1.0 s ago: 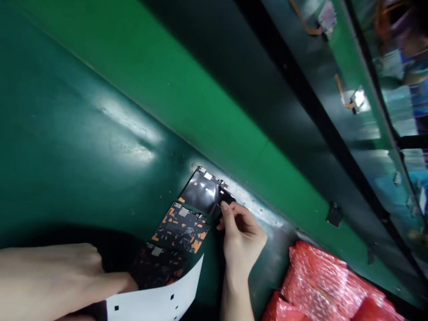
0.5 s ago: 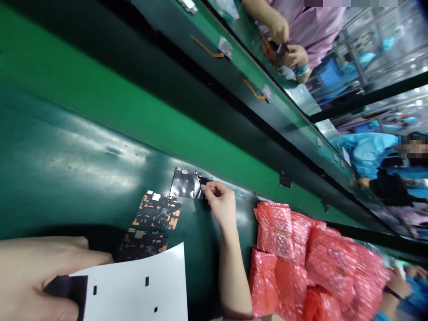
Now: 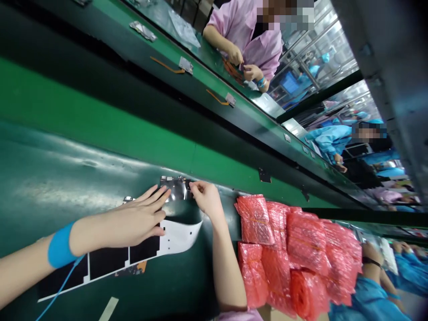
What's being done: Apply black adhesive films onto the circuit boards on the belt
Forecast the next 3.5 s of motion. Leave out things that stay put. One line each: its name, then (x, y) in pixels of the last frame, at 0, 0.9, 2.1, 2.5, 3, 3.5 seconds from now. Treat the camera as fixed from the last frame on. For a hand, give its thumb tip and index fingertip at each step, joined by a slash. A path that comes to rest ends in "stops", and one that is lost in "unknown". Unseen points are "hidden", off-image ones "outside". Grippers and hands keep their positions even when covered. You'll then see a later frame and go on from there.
white backing sheet with black films: (124, 254) (125, 252) hidden (145, 197) (136, 245) (142, 238)
black circuit board: (174, 189) (177, 189) (207, 175) (233, 186) stops
black adhesive film: (176, 190) (177, 190) (208, 176) (233, 186) stops
black adhesive film: (108, 261) (108, 264) hidden (143, 203) (148, 221) (183, 205)
black adhesive film: hidden hidden hidden (122, 236) (153, 255) (150, 242)
right hand: (190, 184)/(187, 192) (214, 170)/(208, 183) (197, 172)/(203, 160) (156, 211)/(168, 174) (171, 241)/(164, 226) (209, 211)/(187, 225)

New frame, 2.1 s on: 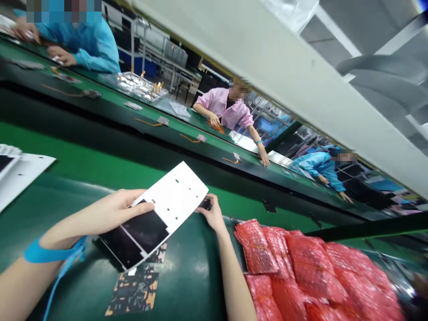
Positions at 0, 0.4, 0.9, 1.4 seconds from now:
white backing sheet with black films: hidden (162, 217) (160, 241) (160, 247)
black circuit board: (205, 204) (212, 200) stops
black adhesive film: (205, 204) (212, 200) stops
black adhesive film: hidden (161, 221) (166, 226) (186, 219)
black adhesive film: hidden (148, 244) (169, 255) (165, 251)
right hand: (197, 204)/(201, 194) (168, 229)/(176, 200) (180, 242)/(177, 219) (202, 219)/(190, 235)

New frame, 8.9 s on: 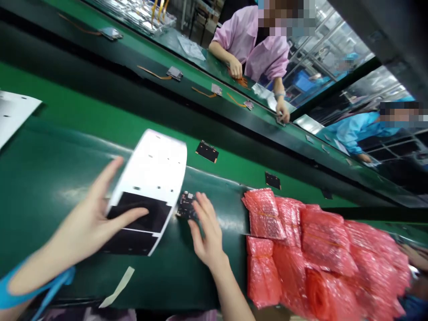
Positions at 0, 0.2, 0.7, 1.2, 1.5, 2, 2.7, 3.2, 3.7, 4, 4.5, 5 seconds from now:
white backing sheet with black films: hidden (166, 213) (163, 222) (159, 228) (149, 234) (153, 215) (129, 195) stops
black adhesive film: hidden (158, 229) (164, 251) (162, 259) (163, 263) (204, 212) (188, 229) (191, 226) (197, 209) stops
right hand: (183, 225)/(180, 201) (156, 253)/(161, 223) (172, 266)/(161, 247) (172, 268)/(158, 258) (169, 269)/(154, 265) (221, 212)/(211, 218) (227, 235)/(214, 211) (205, 231)/(203, 236) (209, 208)/(210, 214) stops

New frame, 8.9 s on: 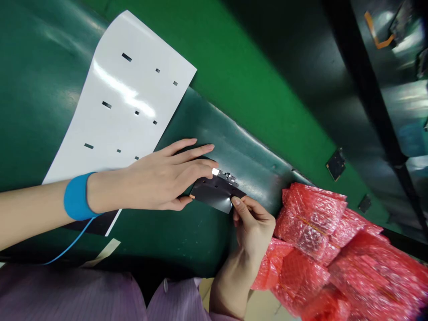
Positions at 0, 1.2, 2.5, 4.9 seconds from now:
black circuit board: (214, 190) (214, 184) (210, 179) (356, 133)
black adhesive film: (217, 193) (213, 186) (211, 179) (356, 133)
red bubble wrap packet: (310, 220) (310, 220) (310, 220) (249, 192)
left hand: (192, 191)/(205, 177) (197, 189)/(201, 183) (194, 183)/(200, 176) (253, 249)/(224, 201)
right hand: (233, 198)/(232, 200) (235, 197)/(230, 196) (236, 219)/(253, 188) (279, 172)/(271, 169)

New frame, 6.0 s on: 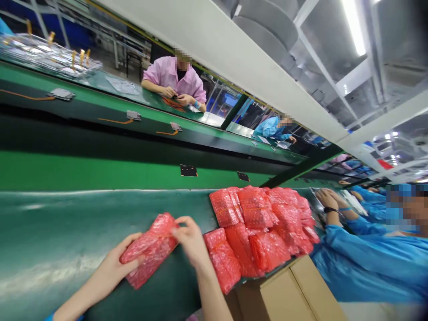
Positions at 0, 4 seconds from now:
left hand: (144, 256)/(144, 239) outside
right hand: (164, 233)/(171, 229) (81, 269)/(85, 261)

